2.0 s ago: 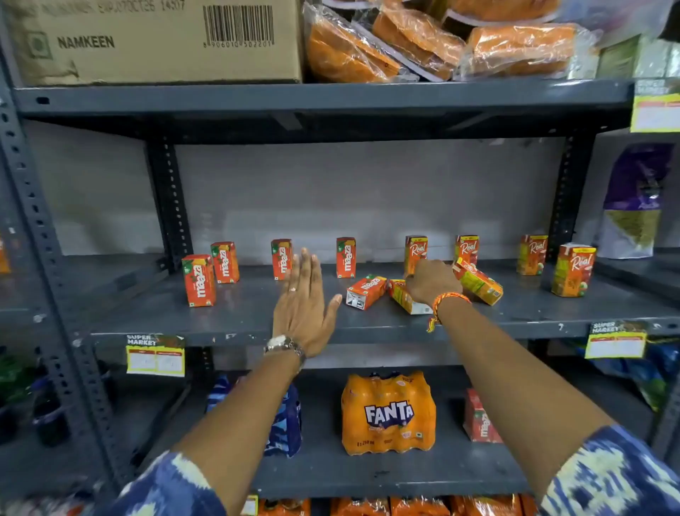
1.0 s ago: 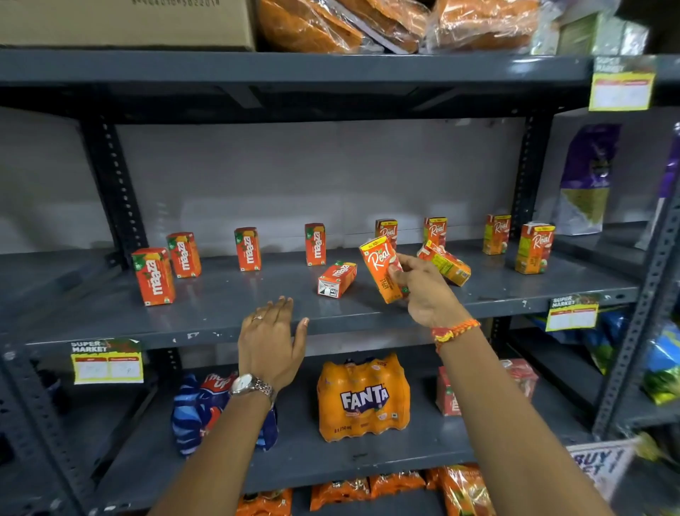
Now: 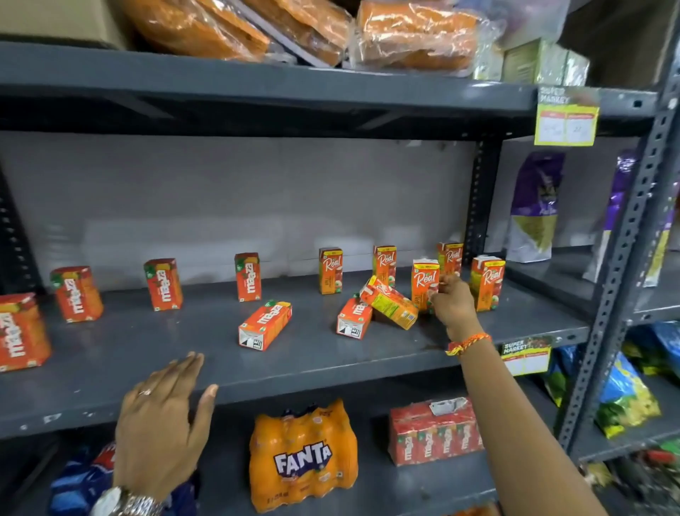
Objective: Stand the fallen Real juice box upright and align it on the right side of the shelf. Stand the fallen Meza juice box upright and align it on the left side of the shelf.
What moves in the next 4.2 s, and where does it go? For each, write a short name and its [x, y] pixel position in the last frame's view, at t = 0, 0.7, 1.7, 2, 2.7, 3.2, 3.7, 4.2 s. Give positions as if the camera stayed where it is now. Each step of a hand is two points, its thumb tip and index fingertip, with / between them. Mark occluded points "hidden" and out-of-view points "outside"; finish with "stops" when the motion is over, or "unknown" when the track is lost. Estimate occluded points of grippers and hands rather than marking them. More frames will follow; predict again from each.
red Maaza juice box: [355, 316] [355, 316] [355, 316] [355, 316] [355, 310] [324, 310] [317, 296] [222, 293]
left hand: [210, 389]/[194, 367] [211, 381]/[197, 368] [211, 385]/[196, 370] [211, 385]/[196, 370] [210, 385]/[197, 368] [209, 386]/[196, 369] [208, 386]/[198, 366] [100, 404]/[92, 382]
right hand: [430, 293]/[433, 283] [399, 299]/[406, 311] [385, 298]/[395, 285] [387, 302]/[396, 289] [348, 303]/[366, 321] [325, 307]/[342, 298] [316, 315]/[322, 292] [217, 304]/[226, 286]

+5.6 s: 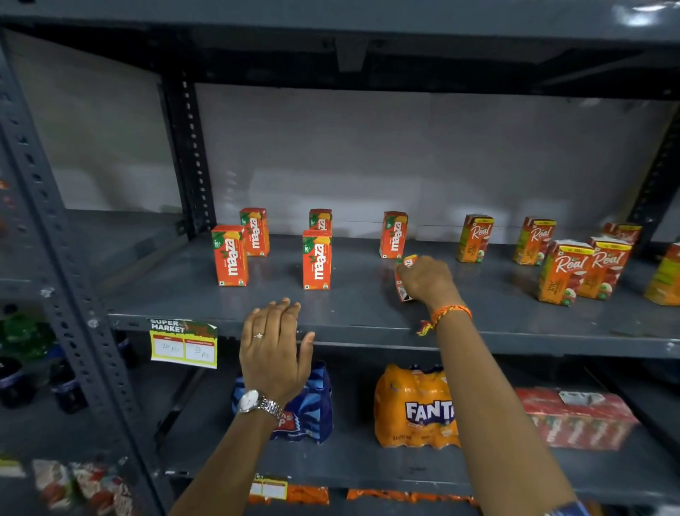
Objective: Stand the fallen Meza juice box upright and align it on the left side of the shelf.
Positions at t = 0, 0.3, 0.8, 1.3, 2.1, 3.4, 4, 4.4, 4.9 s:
red Maaza juice box: [405, 279] [402, 259] [397, 253] [389, 263] [401, 260] [401, 266] stops
left hand: [304, 326]/[291, 306] [304, 327]/[291, 308] [307, 329]/[292, 308] [307, 330]/[292, 310] [296, 343]/[286, 309] [220, 279]/[196, 251] [238, 279]/[235, 257] [226, 274]/[197, 232] [360, 342]/[353, 314]
right hand: [397, 264]/[411, 274] [402, 254]/[401, 251] [396, 249]/[405, 235] [390, 272]/[397, 254] [384, 276]/[404, 248] [315, 294]/[336, 275] [358, 347]/[367, 315] [355, 352]/[363, 315] [445, 304]/[443, 292]

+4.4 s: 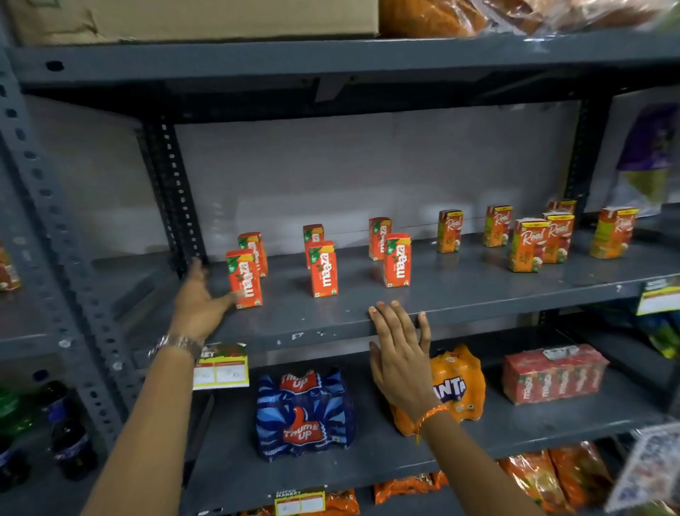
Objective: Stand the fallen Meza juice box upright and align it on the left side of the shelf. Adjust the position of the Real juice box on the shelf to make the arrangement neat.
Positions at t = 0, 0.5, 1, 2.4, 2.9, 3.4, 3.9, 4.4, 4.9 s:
orange Real juice box: [528, 245] [528, 245] [528, 245] [486, 246] stops
orange Real juice box: [613, 233] [613, 233] [613, 233] [613, 233] [613, 233] [613, 233] [613, 233] [614, 227] [596, 231]
left hand: [242, 295]/[205, 261] [380, 332]/[366, 310] [376, 329]/[363, 309] [423, 326]/[407, 304] [460, 327]/[437, 301] stops
right hand: [375, 344]/[376, 308] [445, 285]/[440, 276] [404, 278]/[402, 261] [478, 263]/[492, 251] [478, 263]/[491, 249] [534, 250]/[560, 230] [535, 252]/[552, 234] [631, 216]/[656, 212] [606, 246]/[633, 231]

